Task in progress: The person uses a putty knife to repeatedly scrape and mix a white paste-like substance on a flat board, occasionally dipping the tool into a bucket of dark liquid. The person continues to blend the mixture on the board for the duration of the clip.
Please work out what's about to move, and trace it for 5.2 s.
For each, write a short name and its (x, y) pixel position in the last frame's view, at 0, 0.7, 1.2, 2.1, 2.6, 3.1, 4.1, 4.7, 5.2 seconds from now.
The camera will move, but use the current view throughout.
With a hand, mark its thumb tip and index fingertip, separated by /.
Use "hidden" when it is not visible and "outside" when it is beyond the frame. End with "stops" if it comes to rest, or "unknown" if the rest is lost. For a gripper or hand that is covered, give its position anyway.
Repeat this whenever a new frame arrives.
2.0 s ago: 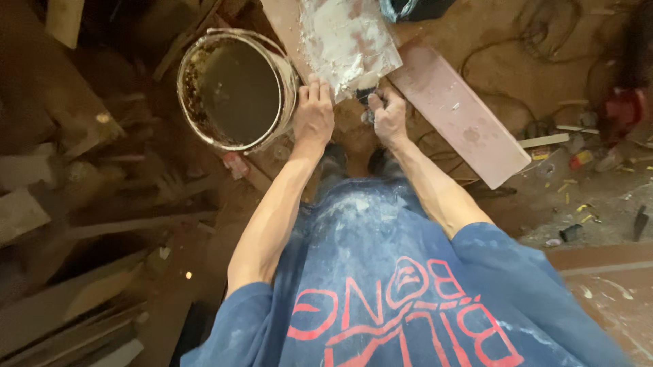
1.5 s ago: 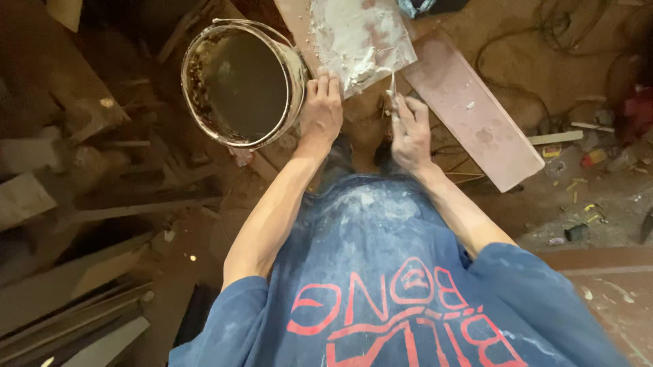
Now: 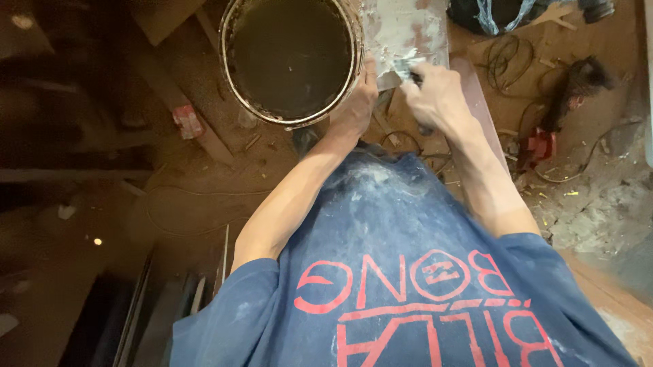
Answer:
putty knife with dark handle: (410, 74) (406, 68) (407, 51) outside (388, 26) (399, 32) (391, 19) (417, 32) (405, 82)
left hand: (358, 86)/(362, 57) (355, 83)/(358, 55) (359, 82)/(359, 57) (359, 89)/(355, 69) (344, 80)/(345, 58) (359, 86)/(353, 73) (367, 84)/(364, 65) (366, 89)/(363, 79) (359, 98)/(362, 77)
right hand: (409, 80)/(412, 64) (410, 74)/(413, 86) (413, 74)/(412, 49) outside (397, 48)/(400, 40) (404, 41)/(409, 34) (392, 29)/(399, 33) (423, 48)/(409, 18) (397, 99)/(409, 83)

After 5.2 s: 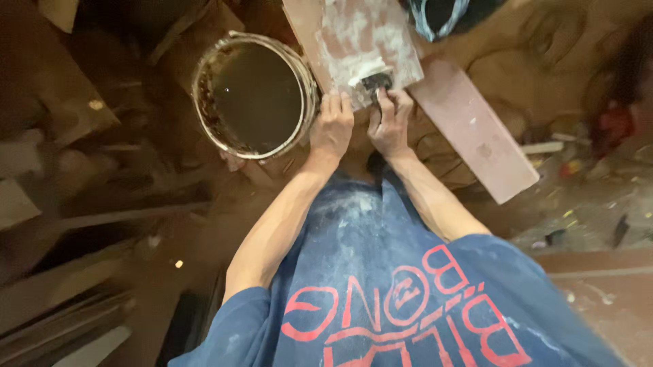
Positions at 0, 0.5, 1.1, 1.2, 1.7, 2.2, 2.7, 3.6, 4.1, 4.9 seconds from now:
putty knife with dark handle: (380, 88) (385, 109) (379, 105) (381, 112) (385, 100) (400, 117) (381, 107) (386, 95) (401, 129) (381, 101)
right hand: (377, 105)/(381, 88) (384, 122)/(384, 110) (382, 104)/(380, 108) (382, 113)/(381, 122) (385, 113)/(391, 93) (402, 134)/(402, 125) (387, 108)/(385, 119) (382, 109)/(397, 89) (403, 146)/(415, 133) (389, 113)/(385, 112)

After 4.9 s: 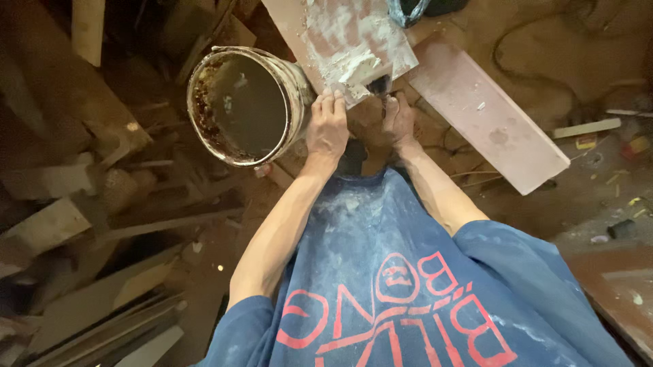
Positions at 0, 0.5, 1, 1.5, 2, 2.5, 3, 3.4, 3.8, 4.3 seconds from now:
putty knife with dark handle: (384, 92) (428, 114) (397, 93) (368, 104) (370, 80) (394, 109) (422, 2) outside outside outside
left hand: (339, 114)/(336, 92) (337, 107)/(336, 87) (338, 105)/(338, 102) (339, 108)/(340, 100) (340, 107)/(339, 106) (333, 107)/(334, 104) (333, 104)/(334, 96) (334, 108)/(334, 100) (363, 78)/(341, 81) (413, 13)/outside
right hand: (392, 103)/(390, 102) (438, 127)/(437, 127) (398, 108)/(402, 99) (379, 117)/(379, 110) (382, 105)/(377, 86) (402, 131)/(399, 112) (450, 33)/(446, 8) outside outside outside

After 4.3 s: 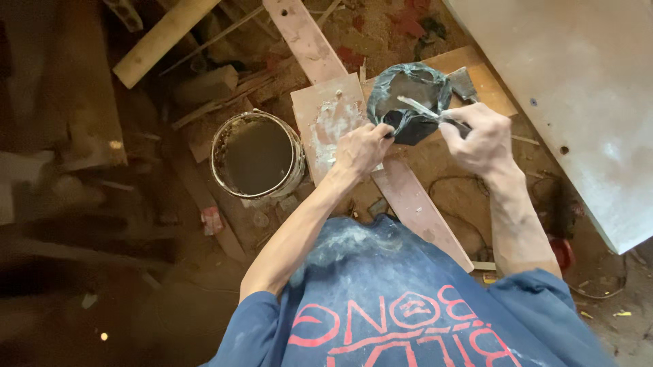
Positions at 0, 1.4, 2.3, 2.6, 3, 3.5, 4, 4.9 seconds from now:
putty knife with dark handle: (431, 113) (423, 115) (364, 138) (366, 136) (429, 109) (433, 110) (429, 117) (373, 133)
left hand: (391, 140)/(390, 131) (387, 157)/(390, 136) (355, 206)/(357, 192) (355, 205)/(356, 191) (365, 195)/(367, 179) (368, 202)/(371, 189) (369, 203)/(370, 190) (363, 203)/(365, 190)
right hand: (445, 121)/(446, 113) (444, 118)/(439, 122) (371, 144)/(372, 138) (371, 146)/(373, 141) (441, 119)/(443, 117) (438, 110)/(442, 109) (446, 114)/(444, 121) (379, 137)/(381, 133)

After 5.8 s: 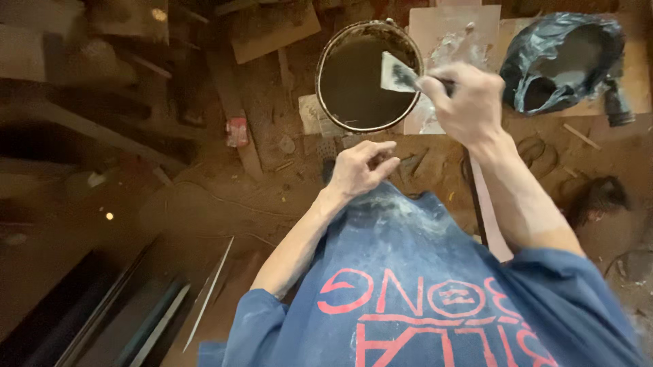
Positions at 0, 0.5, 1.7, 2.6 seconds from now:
putty knife with dark handle: (410, 80) (420, 79) (370, 109) (424, 121)
left hand: (395, 162)/(392, 144) (367, 168)/(362, 152) (388, 126)/(391, 126) (435, 148)/(429, 149)
right hand: (427, 77)/(431, 74) (452, 80)/(447, 85) (417, 107)/(418, 102) (472, 81)/(477, 83)

